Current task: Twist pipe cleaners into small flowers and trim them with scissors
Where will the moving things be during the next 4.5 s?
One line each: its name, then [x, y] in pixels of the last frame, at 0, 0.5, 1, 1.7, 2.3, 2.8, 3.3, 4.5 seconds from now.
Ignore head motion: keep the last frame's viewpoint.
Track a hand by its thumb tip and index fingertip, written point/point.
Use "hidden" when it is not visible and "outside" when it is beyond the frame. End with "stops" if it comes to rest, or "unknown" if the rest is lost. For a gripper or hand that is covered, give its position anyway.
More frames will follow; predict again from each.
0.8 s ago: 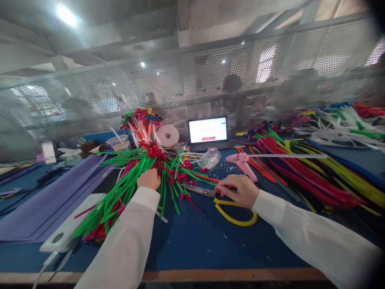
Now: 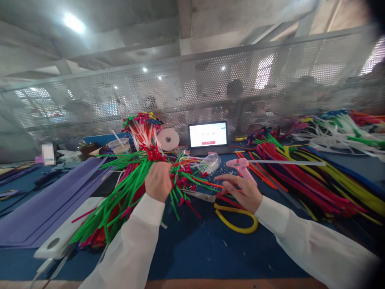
red pipe cleaner: hidden [216, 202] [217, 187] [216, 193] [216, 192] [212, 196] stops
left hand: [169, 171]/[173, 166] [208, 200]/[212, 197] [213, 201]/[215, 198] [212, 190]/[212, 194] [213, 192]/[215, 201] [217, 199]/[218, 205] [213, 192]/[216, 204] [217, 199]/[217, 207]
right hand: [227, 182]/[217, 181] [219, 205]/[220, 207] [223, 186]/[223, 189] [218, 193]/[219, 195] [221, 186]/[219, 190] [217, 191]/[220, 203] [219, 189]/[221, 201] [216, 190]/[224, 207]

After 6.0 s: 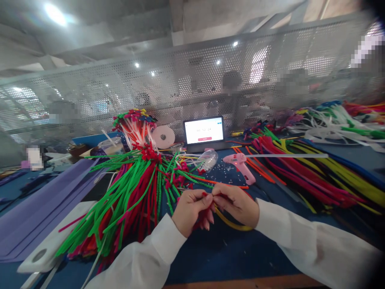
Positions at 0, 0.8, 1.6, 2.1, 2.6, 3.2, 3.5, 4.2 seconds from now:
red pipe cleaner: [208, 199] [208, 207] [214, 196] [211, 196] [213, 197] [217, 196] [212, 203] [214, 198]
left hand: [212, 196]/[213, 210] [212, 193]/[212, 210] [211, 201]/[209, 209] [210, 198]/[209, 211] [207, 192]/[210, 211] [210, 200]/[211, 212] [212, 199]/[213, 216] [211, 198]/[215, 219]

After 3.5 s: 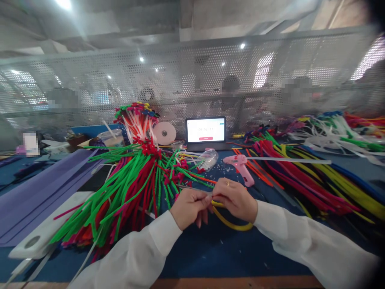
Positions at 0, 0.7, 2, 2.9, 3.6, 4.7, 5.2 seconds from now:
red pipe cleaner: [212, 201] [214, 196] [215, 215] [217, 220] [215, 216] [217, 219] [216, 219]
left hand: [212, 197]/[212, 214] [211, 196]/[214, 217] [218, 199]/[222, 207] [222, 204]/[224, 216] [216, 197]/[219, 207] [210, 199]/[212, 195] [208, 197]/[211, 199]
right hand: [215, 198]/[216, 202] [218, 198]/[217, 200] [213, 183]/[213, 193] [217, 193]/[223, 197] [217, 188]/[214, 187] [219, 199]/[218, 198] [218, 200]/[218, 198]

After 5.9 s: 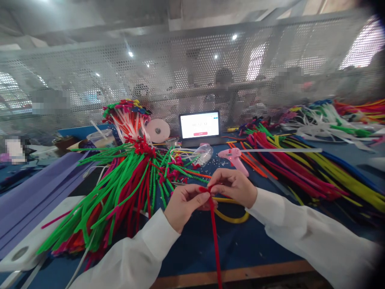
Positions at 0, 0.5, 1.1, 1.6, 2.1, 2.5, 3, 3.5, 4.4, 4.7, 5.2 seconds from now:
red pipe cleaner: [213, 212] [206, 213] [203, 213] [198, 219] [201, 218] [211, 189] [210, 188] [206, 189] [199, 169] [195, 181] [191, 172]
left hand: [209, 193]/[211, 195] [213, 199]/[214, 206] [212, 199]/[213, 205] [214, 200]/[215, 206] [214, 202]/[214, 210] [212, 199]/[211, 199] [210, 198]/[209, 200] [200, 193]/[207, 193] [209, 202]/[209, 179] [210, 202]/[210, 199] [198, 185]/[194, 183]
right hand: [212, 191]/[210, 185] [219, 197]/[206, 192] [212, 193]/[209, 191] [208, 193]/[212, 195] [208, 191]/[215, 203] [215, 177]/[221, 188] [212, 181]/[216, 183] [210, 182]/[213, 188] [212, 192]/[211, 196] [211, 198]/[206, 202] [220, 197]/[218, 186]

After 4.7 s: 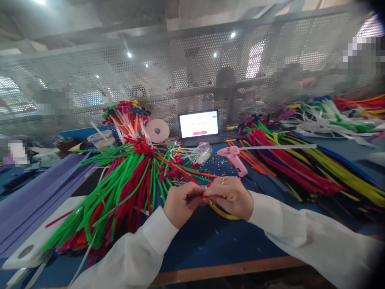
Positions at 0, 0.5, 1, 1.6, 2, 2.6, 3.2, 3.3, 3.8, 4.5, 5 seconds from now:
yellow and red handled scissors: [219, 209] [215, 197] [214, 189] [221, 172] [214, 184] [214, 188] [213, 192] [213, 189] [218, 199] [220, 205] [220, 205]
red pipe cleaner: [194, 179] [188, 171] [177, 156] [171, 145] [165, 142] [186, 154] [196, 153] [196, 155] [199, 165] [201, 177] [208, 187]
small red pipe cleaner flower: hidden hidden hidden hidden hidden hidden [164, 166] [164, 166] [172, 162] hidden hidden
left hand: [208, 199]/[208, 197] [196, 183]/[192, 181] [179, 175]/[178, 172] [159, 163]/[161, 166] [153, 161]/[156, 163] [169, 167]/[170, 172] [168, 167]/[170, 171] [167, 167]/[169, 171] [173, 166]/[175, 161] [187, 183]/[197, 182] [203, 198]/[205, 190]
right hand: [209, 195]/[204, 200] [218, 195]/[217, 184] [218, 190]/[221, 183] [215, 197]/[212, 184] [219, 195]/[211, 196] unknown

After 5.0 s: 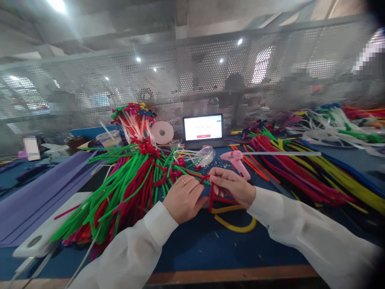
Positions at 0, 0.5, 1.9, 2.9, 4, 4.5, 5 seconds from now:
left hand: [206, 200]/[207, 192] [204, 195]/[206, 195] [212, 193]/[211, 196] [209, 192]/[206, 196] [214, 196]/[213, 200] [213, 197]/[211, 201] [210, 195]/[206, 200]
right hand: [211, 177]/[212, 182] [210, 180]/[212, 182] [211, 179]/[215, 187] [216, 171]/[211, 181] [209, 185]/[211, 191] [208, 186]/[212, 195] [217, 169]/[214, 188]

